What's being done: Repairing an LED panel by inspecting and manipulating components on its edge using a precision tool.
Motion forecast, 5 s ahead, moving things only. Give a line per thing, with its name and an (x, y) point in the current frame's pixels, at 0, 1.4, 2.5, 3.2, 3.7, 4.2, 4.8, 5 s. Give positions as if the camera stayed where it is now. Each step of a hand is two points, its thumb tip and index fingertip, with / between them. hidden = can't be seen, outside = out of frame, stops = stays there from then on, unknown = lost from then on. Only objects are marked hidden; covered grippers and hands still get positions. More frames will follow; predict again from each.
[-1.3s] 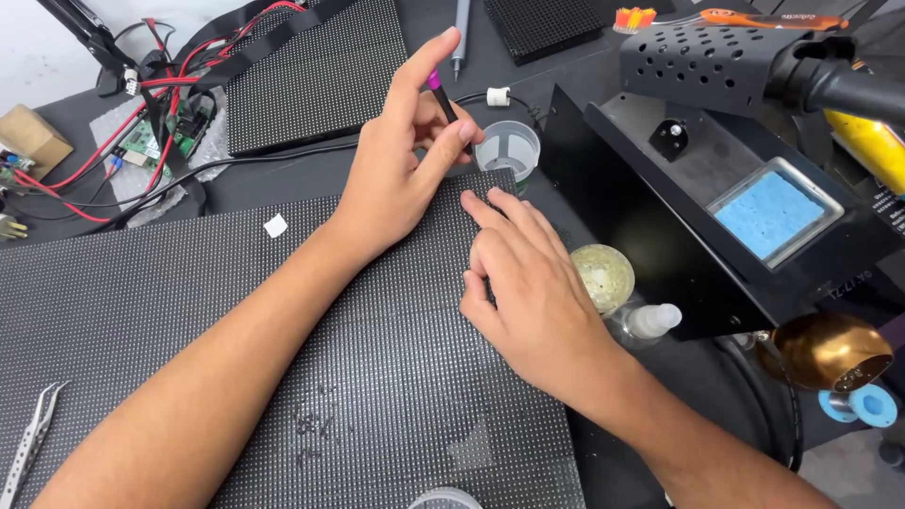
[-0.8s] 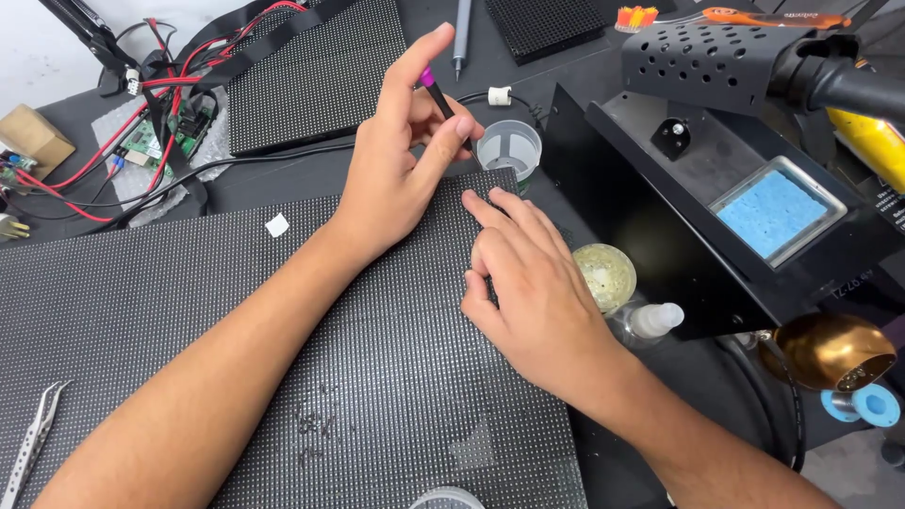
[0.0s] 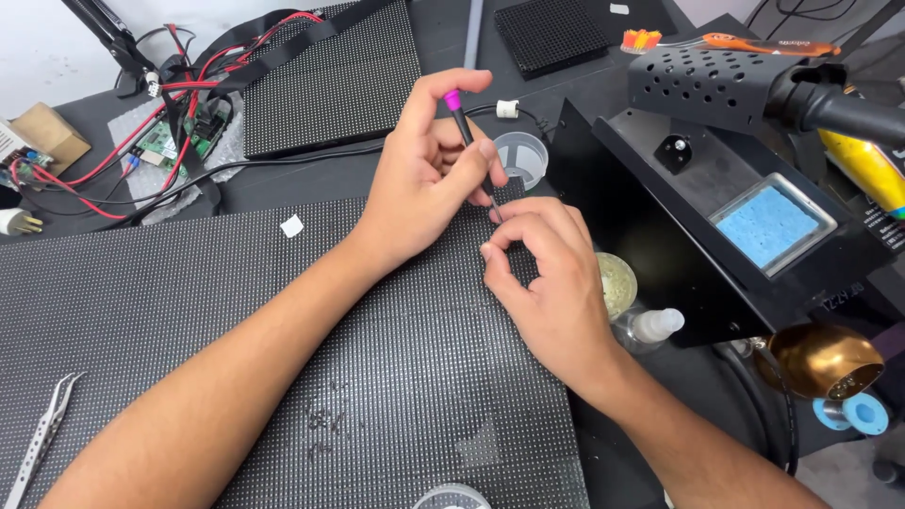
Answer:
black precision screwdriver with magenta cap: (470, 141) (476, 181) (464, 153) (468, 156) (460, 146) (482, 114) (480, 128) (482, 129)
left hand: (493, 143)/(488, 83) (509, 209)/(505, 207) (481, 179)/(483, 183) (480, 183)/(483, 185) (479, 170)/(490, 173) (504, 125)/(500, 72) (502, 132)/(494, 62) (503, 136)/(500, 67)
right hand: (490, 250)/(491, 248) (511, 217)/(507, 214) (461, 277)/(465, 273) (454, 286)/(463, 271) stops

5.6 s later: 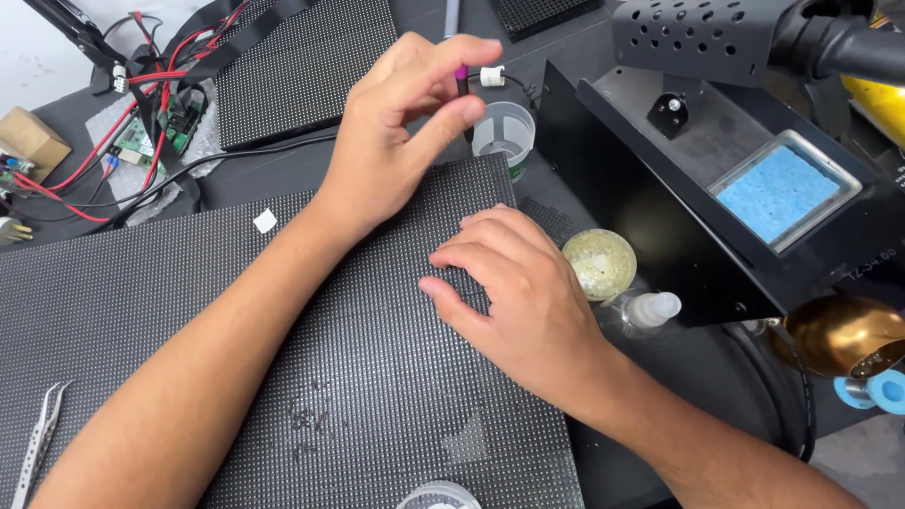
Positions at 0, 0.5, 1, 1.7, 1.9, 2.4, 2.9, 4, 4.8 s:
black precision screwdriver with magenta cap: (464, 96) (461, 95) (455, 100) (478, 132) (476, 129) (441, 100) (437, 101) (426, 104) (427, 104)
left hand: (481, 102)/(492, 53) (469, 108)/(479, 29) (453, 114)/(469, 100) (469, 147)/(480, 129) (467, 147)/(483, 128) (440, 113)/(448, 110) (435, 114)/(443, 111) (431, 120)/(439, 119) (429, 118)/(440, 118)
right hand: (424, 283)/(434, 260) (422, 283)/(433, 260) (424, 283)/(435, 261) (422, 281)/(437, 263) (425, 280)/(435, 261) (424, 283)/(435, 261) (423, 287)/(435, 261) (395, 359)/(394, 354) (402, 341)/(394, 354)

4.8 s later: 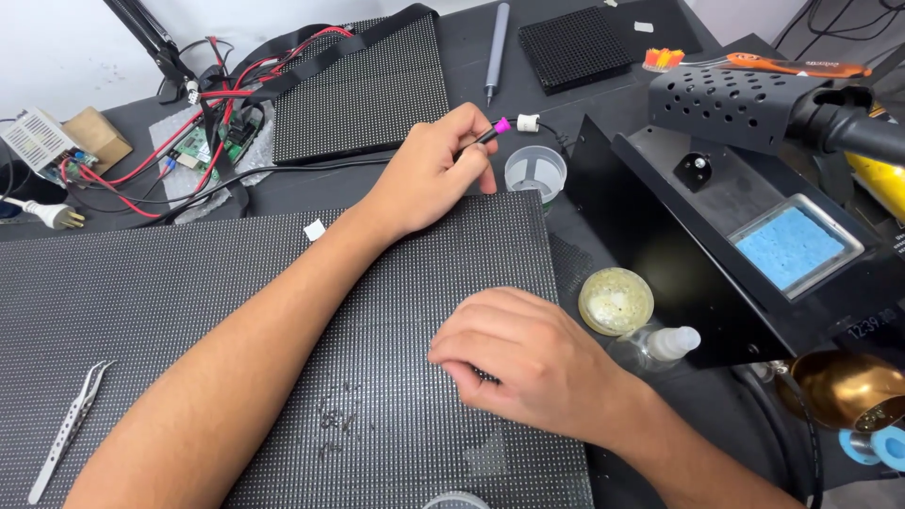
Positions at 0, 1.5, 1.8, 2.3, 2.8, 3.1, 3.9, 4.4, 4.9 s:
black precision screwdriver with magenta cap: (478, 141) (437, 137) stops
left hand: (478, 154)/(488, 154) (445, 147)/(458, 137) (446, 147)/(456, 137) (443, 142)/(456, 135) (444, 142)/(456, 137) (444, 143)/(457, 135) stops
right hand: (445, 347)/(438, 358) (521, 244)/(503, 241) (522, 238)/(517, 226) (523, 235)/(520, 228) (534, 224)/(531, 220) (500, 260)/(493, 260) (503, 268)/(499, 266) stops

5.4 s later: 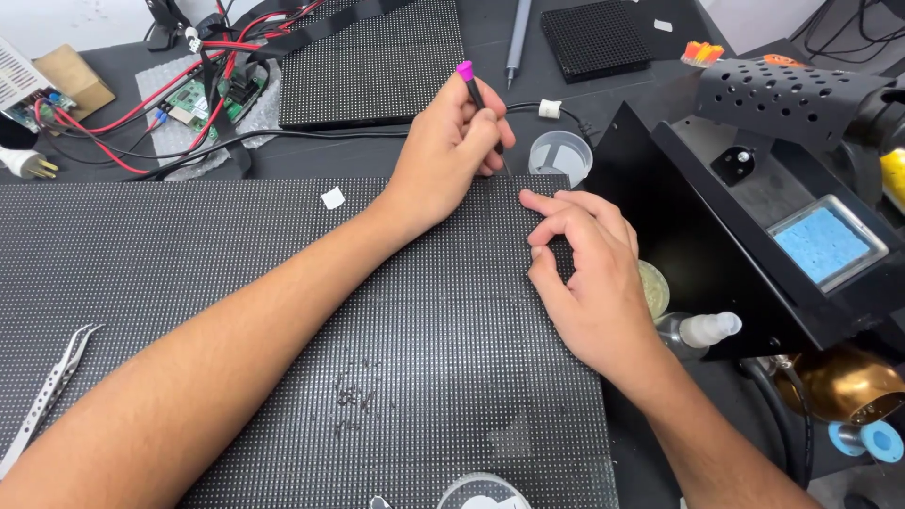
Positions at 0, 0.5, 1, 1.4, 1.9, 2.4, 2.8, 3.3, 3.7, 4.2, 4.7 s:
black precision screwdriver with magenta cap: (481, 109) (469, 83) (463, 90) (456, 83) (466, 93) (471, 93) (473, 95) (510, 109) (527, 115) (535, 117) (552, 122)
left hand: (488, 117)/(499, 114) (469, 75)/(475, 74) (476, 91)/(477, 99) (468, 84)/(469, 92) (474, 91)/(475, 96) (483, 94)/(480, 99) (484, 95)/(481, 104) (519, 110)/(515, 126) (533, 123)/(538, 43) (541, 123)/(551, 56) (553, 129)/(578, 64)
right hand: (540, 255)/(539, 250) (562, 230)/(555, 228) (586, 222)/(580, 215) (583, 222)/(579, 214) (584, 220)/(579, 213) (587, 215)/(581, 204) (603, 205)/(595, 202) stops

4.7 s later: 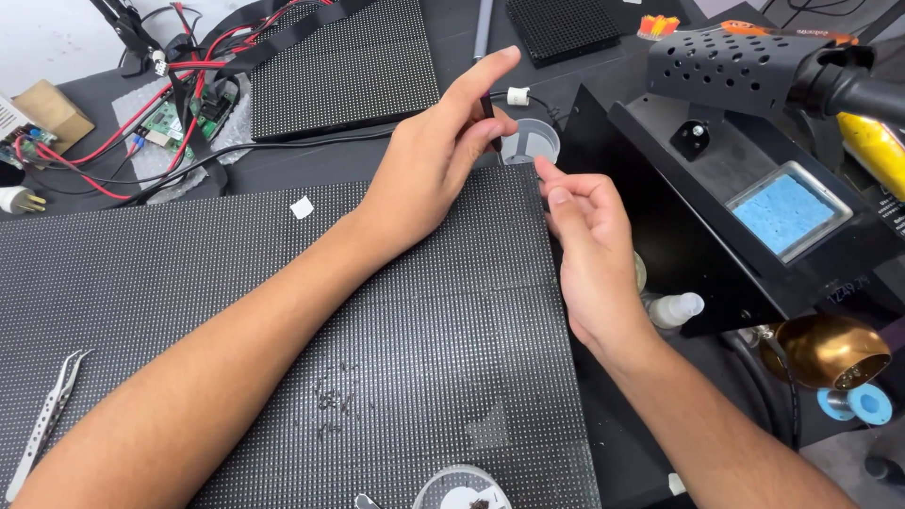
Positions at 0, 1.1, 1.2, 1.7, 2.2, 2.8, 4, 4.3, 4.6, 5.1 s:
black precision screwdriver with magenta cap: (489, 115) (512, 115) (506, 108) (511, 106) (514, 105) (508, 110) (512, 114) (512, 113) (513, 112) (494, 84)
left hand: (493, 121)/(506, 54) (516, 107)/(553, 49) (534, 123)/(541, 66) (539, 123)/(548, 60) (528, 102)/(550, 30) (533, 115)/(546, 52) (535, 131)/(549, 52) (524, 122)/(546, 51) (538, 122)/(549, 52) (514, 84)/(503, 50)

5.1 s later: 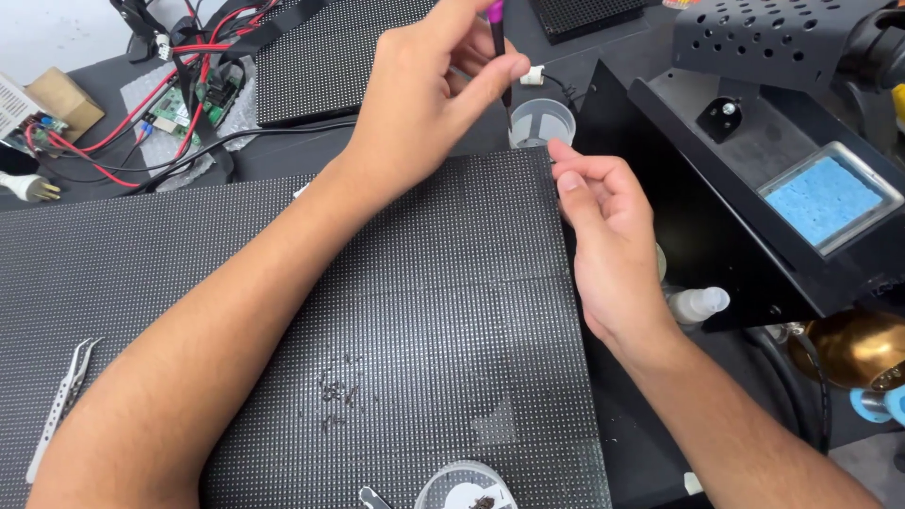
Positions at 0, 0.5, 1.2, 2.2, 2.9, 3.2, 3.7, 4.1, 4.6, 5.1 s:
black precision screwdriver with magenta cap: (502, 59) (490, 58) (509, 80) (459, 66) (452, 110) (463, 113) (468, 105) (476, 99) (435, 71) (435, 106)
left hand: (524, 59)/(511, 21) (511, 44)/(466, 57) (528, 85)/(539, 24) (472, 38)/(440, 51) (503, 148)/(482, 141) (509, 156)/(484, 152) (528, 147)/(481, 143) (534, 145)/(481, 140) (471, 43)/(468, 101) (444, 100)/(461, 104)
right hand: (566, 176)/(554, 170) (565, 179)/(554, 171) (565, 177)/(554, 171) (563, 180)/(552, 171) (564, 177)/(553, 167) (562, 177)/(551, 170) (578, 174)/(566, 170) (576, 178)/(561, 174) (600, 164)/(574, 163) (530, 191)/(543, 180)

